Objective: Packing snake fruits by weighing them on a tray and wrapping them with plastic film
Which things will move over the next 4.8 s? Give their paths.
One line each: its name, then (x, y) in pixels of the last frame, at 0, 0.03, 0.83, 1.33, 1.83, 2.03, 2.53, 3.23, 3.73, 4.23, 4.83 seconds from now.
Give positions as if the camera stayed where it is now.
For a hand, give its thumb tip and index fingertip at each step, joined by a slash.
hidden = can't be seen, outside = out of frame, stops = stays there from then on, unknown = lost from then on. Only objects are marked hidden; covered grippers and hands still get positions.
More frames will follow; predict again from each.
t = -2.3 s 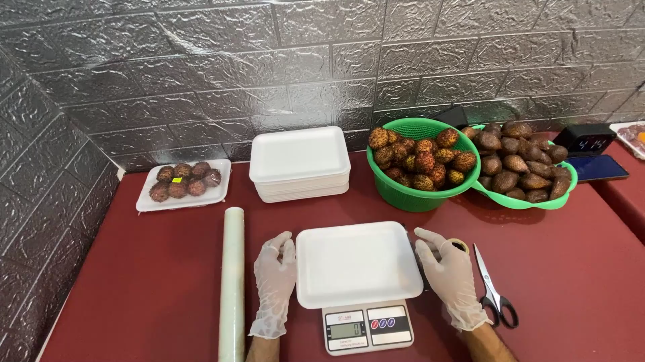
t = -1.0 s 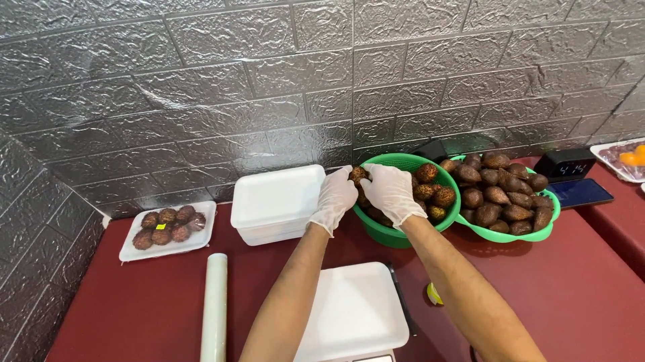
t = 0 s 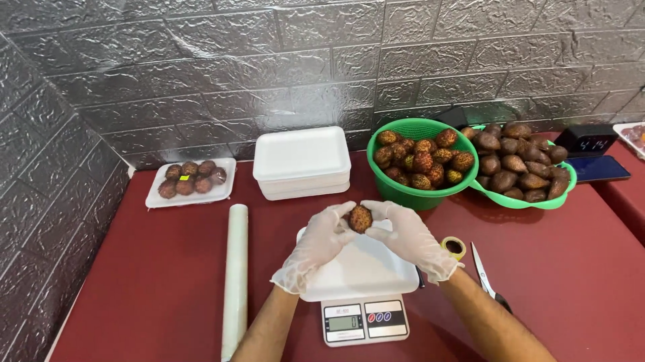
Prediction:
dark red rambutan: (360, 218) (359, 221) (353, 234) stops
orange-red rambutan: (422, 161) (422, 161) (422, 161) (422, 161) (422, 161) (422, 161) (422, 161) (422, 161) (424, 160) (395, 179) (360, 249)
left hand: (353, 234)/(354, 205) (352, 237)/(353, 207) (346, 228)/(344, 236) (347, 249)/(342, 223) (349, 248)/(344, 225) (353, 248)/(347, 226) (348, 245)/(342, 223) (381, 179)/(390, 174) (408, 162)/(418, 156) (382, 178)/(386, 168) (363, 262)/(358, 242)
right hand: (365, 233)/(362, 204) (364, 234)/(361, 206) (355, 244)/(352, 218) (356, 238)/(351, 222) (359, 238)/(354, 227) (357, 239)/(353, 228) (364, 238)/(359, 223) (419, 167)/(428, 142) (432, 161)/(433, 147) (409, 179)/(402, 165) (361, 260)/(363, 231)

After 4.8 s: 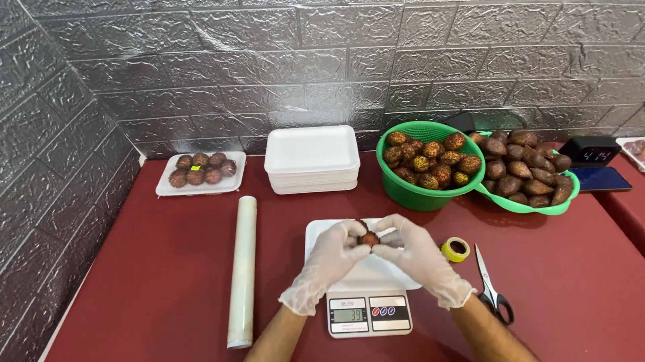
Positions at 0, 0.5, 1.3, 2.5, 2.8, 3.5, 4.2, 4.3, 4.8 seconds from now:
orange-red rambutan: (369, 240) (360, 258) stops
reddish-brown rambutan: (440, 174) (440, 174) (440, 174) (440, 174) (443, 155) (385, 214) (376, 233) stops
left hand: (372, 252)/(368, 234) (357, 271)/(357, 252) (361, 262)/(355, 249) (430, 176)/(434, 166) (429, 160)/(430, 150) (382, 214)/(378, 208) (359, 239)/(358, 221) (358, 239)/(358, 221) (354, 238)/(358, 227)
right hand: (370, 250)/(373, 223) (362, 269)/(362, 248) (374, 260)/(372, 240) (446, 178)/(444, 159) (445, 166)/(456, 141) (385, 229)/(387, 199) (380, 239)/(378, 213) (380, 238)/(377, 216) (373, 247)/(373, 220)

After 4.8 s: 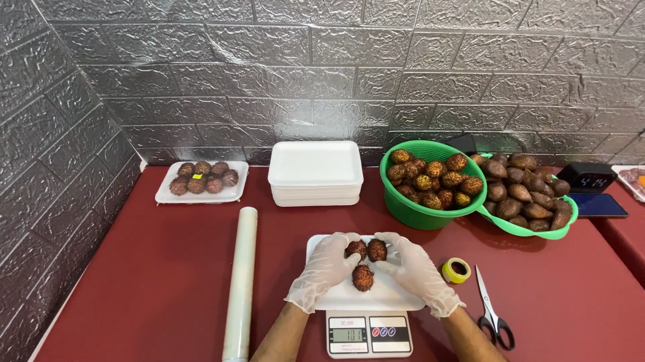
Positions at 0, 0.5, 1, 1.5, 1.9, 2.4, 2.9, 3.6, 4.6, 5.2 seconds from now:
large brownish rambutan: (456, 162) (456, 162) (456, 162) (456, 162) (455, 160) (455, 163) (459, 156) (403, 219) (385, 273) (384, 277)
left hand: (356, 254)/(360, 243) (359, 253)/(361, 239) (373, 230)/(372, 219) (431, 184)/(436, 189) (434, 177)/(444, 170) (435, 174)/(448, 158) (438, 167)/(452, 149) (397, 222)/(401, 202) (374, 286)/(379, 258) (372, 286)/(376, 260)
right hand: (375, 263)/(375, 236) (373, 264)/(374, 233) (416, 226)/(412, 212) (464, 180)/(465, 165) (464, 166)/(458, 156) (458, 168)/(460, 155) (465, 163)/(464, 144) (416, 230)/(413, 207) (386, 290)/(383, 260) (385, 294)/(383, 259)

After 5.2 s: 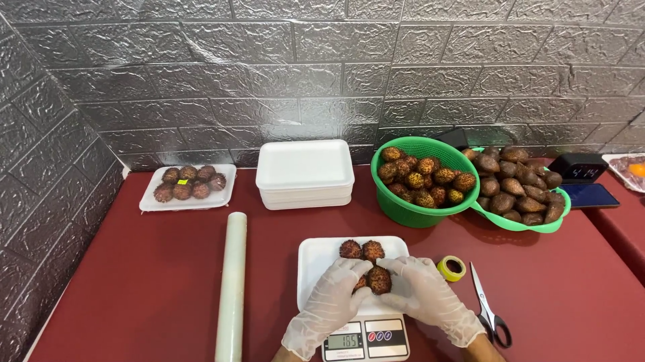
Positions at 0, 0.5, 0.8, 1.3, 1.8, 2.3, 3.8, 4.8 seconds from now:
left hand: (367, 290)/(371, 263) (367, 282)/(366, 260) (364, 262)/(371, 249) (404, 234)/(405, 220) (422, 183)/(424, 175) (427, 169)/(432, 163) (421, 167)/(433, 160) (417, 159)/(424, 157)
right hand: (381, 297)/(378, 262) (384, 298)/(382, 266) (397, 271)/(395, 251) (409, 244)/(405, 230) (464, 179)/(458, 166) (459, 179)/(456, 158) (427, 188)/(425, 171) (431, 190)/(424, 170)

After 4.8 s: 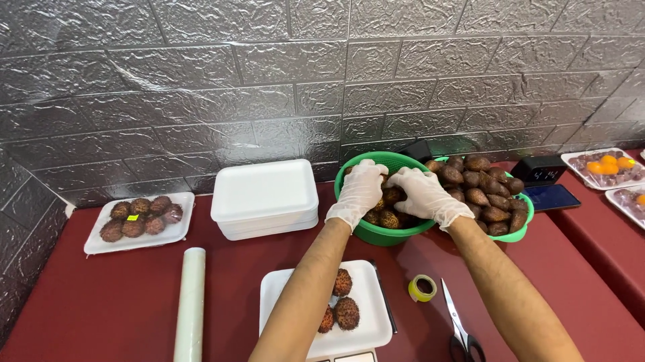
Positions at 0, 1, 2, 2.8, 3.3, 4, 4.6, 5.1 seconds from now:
yellow-brown rambutan: (386, 181) (391, 184) (368, 266) (364, 270) (362, 276) stops
left hand: (380, 177)/(387, 173) (389, 196)/(388, 171) (365, 282)/(364, 253) (347, 280)/(350, 265) (344, 287)/(345, 270) (344, 272)/(347, 256) (347, 193)/(345, 182) (348, 186)/(345, 172)
right hand: (396, 207)/(389, 187) (399, 192)/(395, 167) (382, 253)/(366, 248) (367, 287)/(363, 255) (369, 292)/(359, 261) (377, 287)/(366, 262) (408, 196)/(402, 182) (352, 171)/(350, 159)

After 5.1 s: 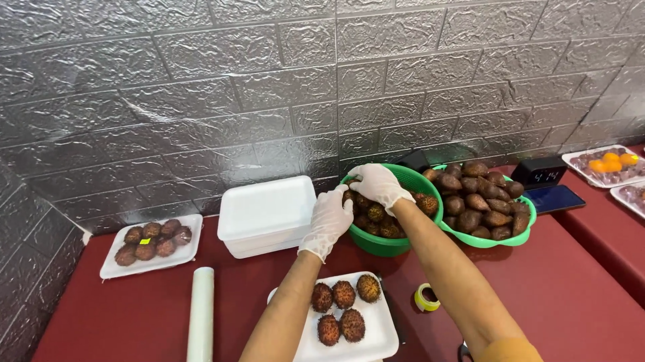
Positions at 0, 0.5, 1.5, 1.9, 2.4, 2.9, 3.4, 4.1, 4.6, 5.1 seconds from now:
yellow-orange rambutan: hidden (363, 199) (363, 199) (363, 199) (363, 199) (364, 192) (376, 187) (385, 189) (382, 199) (380, 263)
small dark red rambutan: hidden (368, 178) (362, 181) (365, 183) (365, 179) (358, 196) stops
left hand: (348, 201)/(345, 188) (344, 193)/(347, 181) (346, 194)/(350, 184) (346, 202)/(349, 196) (352, 209)/(356, 193) (351, 207)/(354, 181) (356, 215)/(350, 206) (356, 204)/(349, 206) (361, 199)/(366, 191) (382, 274)/(378, 244)
right hand: (352, 186)/(350, 175) (374, 176)/(367, 168) (362, 178)/(364, 180) (367, 182)/(365, 178) (375, 189)/(360, 169) (364, 191)/(361, 180) (377, 182)/(373, 173) (394, 180)/(383, 175) (384, 207)/(385, 185) (380, 290)/(378, 243)

